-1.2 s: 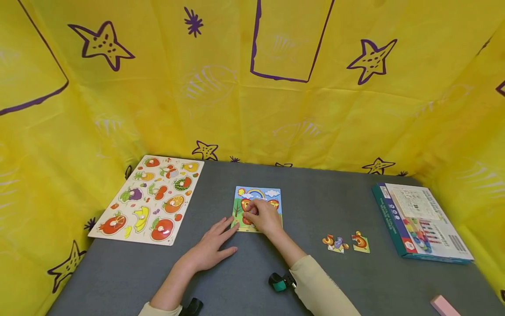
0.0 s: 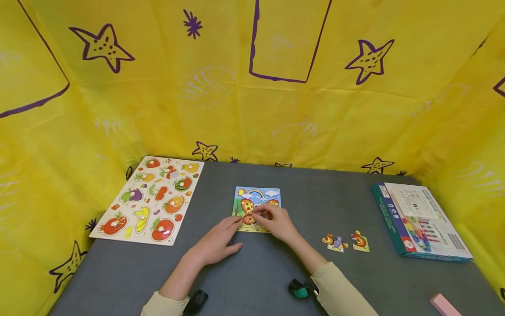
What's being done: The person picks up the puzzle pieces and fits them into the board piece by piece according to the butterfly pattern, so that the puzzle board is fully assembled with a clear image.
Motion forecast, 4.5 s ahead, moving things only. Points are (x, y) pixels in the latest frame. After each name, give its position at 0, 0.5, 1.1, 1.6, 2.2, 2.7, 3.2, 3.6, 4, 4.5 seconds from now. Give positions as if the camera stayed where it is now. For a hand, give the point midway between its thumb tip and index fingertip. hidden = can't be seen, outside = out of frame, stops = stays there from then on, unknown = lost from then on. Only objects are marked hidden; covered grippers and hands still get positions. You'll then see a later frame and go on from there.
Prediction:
purple butterfly body puzzle piece: (335, 243) (335, 243) (335, 242) (331, 243) (283, 226) (259, 219) (257, 221) stops
right hand: (249, 217) (290, 226) (335, 244) (334, 242) (288, 224) (263, 217) (258, 218) (259, 218) stops

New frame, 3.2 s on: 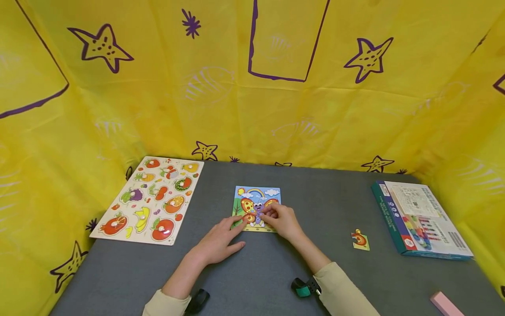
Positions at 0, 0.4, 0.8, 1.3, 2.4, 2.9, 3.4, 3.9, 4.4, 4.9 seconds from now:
orange wing corner puzzle piece: (360, 241) (360, 241) (360, 241) (360, 241) (360, 241) (360, 241) (361, 239) (360, 238) (310, 220) (274, 220)
right hand: (258, 217) (259, 218) (259, 218) (258, 222) (296, 218) (346, 231) (358, 243) (355, 238) (307, 220) (276, 218)

